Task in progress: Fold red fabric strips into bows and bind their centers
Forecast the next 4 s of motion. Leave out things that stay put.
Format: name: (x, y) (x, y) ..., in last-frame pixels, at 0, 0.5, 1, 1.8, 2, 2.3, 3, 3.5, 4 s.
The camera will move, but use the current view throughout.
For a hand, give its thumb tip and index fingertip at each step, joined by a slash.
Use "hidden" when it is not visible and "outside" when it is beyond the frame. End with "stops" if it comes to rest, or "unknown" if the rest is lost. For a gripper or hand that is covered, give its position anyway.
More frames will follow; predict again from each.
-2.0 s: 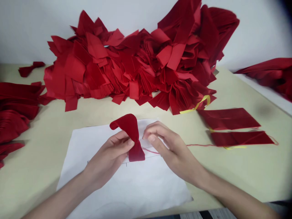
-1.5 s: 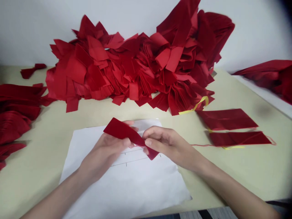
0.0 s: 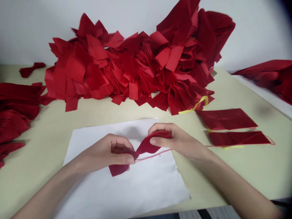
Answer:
red fabric bow: (138, 152) (140, 152) (146, 139) (145, 136) (134, 135) (134, 148) (141, 148) (141, 152) (140, 152)
thin red thread: (167, 151) (164, 154) (174, 150) (200, 142) (186, 139) (181, 134) (181, 134) (166, 115) (239, 97)
left hand: (137, 158)/(137, 157) (136, 159)/(133, 161) (128, 145)/(123, 145) (133, 144)/(140, 135) (127, 129)/(132, 129) (135, 139)/(136, 143) (142, 147)/(141, 146) (143, 159)/(141, 157) (141, 157)/(142, 153)
right hand: (150, 142)/(150, 140) (145, 147)/(150, 142) (155, 135)/(158, 133) (160, 145)/(152, 148) (151, 150)/(143, 147) (145, 139)/(144, 141) (141, 143)/(142, 147) (179, 102)/(165, 101) (206, 94)/(208, 85)

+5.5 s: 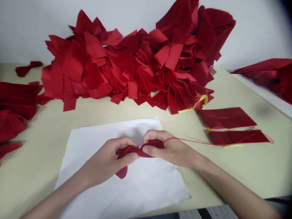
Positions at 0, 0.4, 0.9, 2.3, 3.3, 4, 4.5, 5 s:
red fabric bow: (139, 151) (146, 149) (141, 161) (142, 143) (143, 140) (139, 135) stops
thin red thread: (183, 139) (187, 133) (183, 139) (188, 123) (191, 121) (184, 145) (182, 142) (181, 136)
left hand: (139, 154)/(139, 153) (132, 148)/(137, 147) (136, 163)/(137, 161) (126, 145)/(126, 140) (119, 144)/(119, 143) (120, 137)/(119, 131) (115, 134)/(114, 131) (115, 132)/(114, 130)
right hand: (145, 149)/(146, 150) (149, 148)/(151, 147) (146, 159)/(145, 156) (161, 139)/(159, 135) (167, 134)/(165, 130) (144, 136)/(141, 138) (145, 135)/(144, 140) (145, 132)/(143, 132)

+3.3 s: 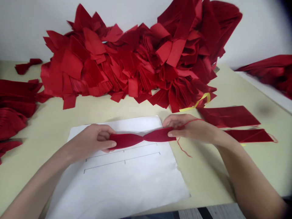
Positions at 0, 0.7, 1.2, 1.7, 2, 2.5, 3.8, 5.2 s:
red fabric bow: (143, 138) (139, 134) (140, 132) (141, 132) (137, 131) (137, 130) (139, 133) (137, 139)
thin red thread: (193, 120) (185, 144) (184, 141) (183, 134) (187, 108) (170, 140) (163, 109) (188, 124)
left hand: (119, 143)/(119, 141) (120, 136)/(119, 129) (115, 132)/(114, 129) (115, 130)/(114, 129) (112, 128)/(111, 129) (111, 126)/(110, 123) (159, 101)/(156, 105) (134, 137)/(132, 142)
right hand: (168, 133)/(166, 129) (144, 135)/(142, 136) (146, 133)/(144, 139) (146, 130)/(143, 130) (167, 122)/(180, 131) (148, 133)/(147, 144) (169, 84)/(146, 92) (142, 140)/(139, 137)

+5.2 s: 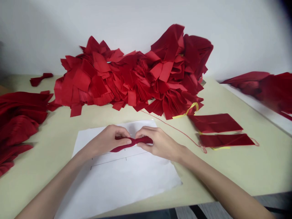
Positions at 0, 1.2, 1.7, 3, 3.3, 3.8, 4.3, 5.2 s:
red fabric bow: (135, 141) (137, 135) (138, 136) (137, 138) (139, 142) stops
white paper template sheet: (121, 165) (121, 165) (121, 165) (121, 165) (121, 165) (125, 162) (127, 160) (127, 158)
left hand: (133, 140)/(131, 145) (134, 136)/(135, 135) (134, 137)/(135, 135) (134, 138)/(131, 139) (135, 141)/(133, 143) (129, 144)/(128, 146) (120, 146)/(116, 148) (134, 138)/(136, 141)
right hand: (139, 143)/(136, 140) (143, 138)/(140, 133) (142, 139)/(141, 136) (147, 136)/(146, 137) (144, 142)/(143, 141) (148, 142)/(147, 140) (157, 139)/(159, 138) (151, 135)/(149, 138)

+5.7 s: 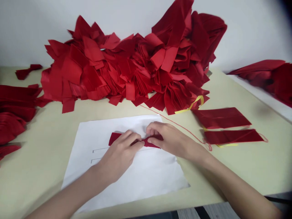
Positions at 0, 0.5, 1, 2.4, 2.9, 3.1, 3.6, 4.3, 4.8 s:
red fabric bow: (144, 142) (142, 133) (140, 140) (137, 138) (138, 136) (139, 132) (139, 138) (133, 138) (138, 134)
white paper template sheet: (125, 160) (125, 160) (125, 160) (125, 160) (125, 160) (125, 160) (125, 160) (119, 153) (120, 150)
left hand: (137, 145)/(146, 147) (135, 142)/(137, 143) (140, 144)/(138, 146) (139, 141)/(137, 142) (129, 127)/(125, 128) (127, 129)/(123, 123) (126, 136)/(122, 129) (120, 142)/(119, 140) (125, 139)/(129, 133)
right hand: (151, 139)/(149, 138) (145, 137)/(146, 135) (143, 143)/(143, 141) (141, 140)/(141, 141) (142, 136)/(140, 139) (145, 130)/(145, 137) (145, 137)/(148, 141) (150, 132)/(150, 127) (145, 131)/(141, 131)

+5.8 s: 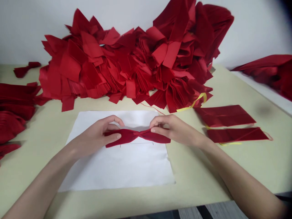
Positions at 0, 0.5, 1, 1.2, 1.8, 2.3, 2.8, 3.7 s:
left hand: (122, 133)/(124, 129) (130, 135)/(133, 135) (129, 134)/(130, 138) (130, 136)/(131, 138) (121, 138)/(122, 140) (115, 139)/(117, 142) (111, 139)/(114, 144) (128, 139)/(136, 140)
right hand: (152, 129)/(152, 132) (148, 133)/(146, 136) (148, 133)/(149, 136) (146, 134)/(146, 136) (150, 134)/(149, 138) (158, 131)/(157, 137) (162, 133)/(158, 137) (147, 133)/(141, 130)

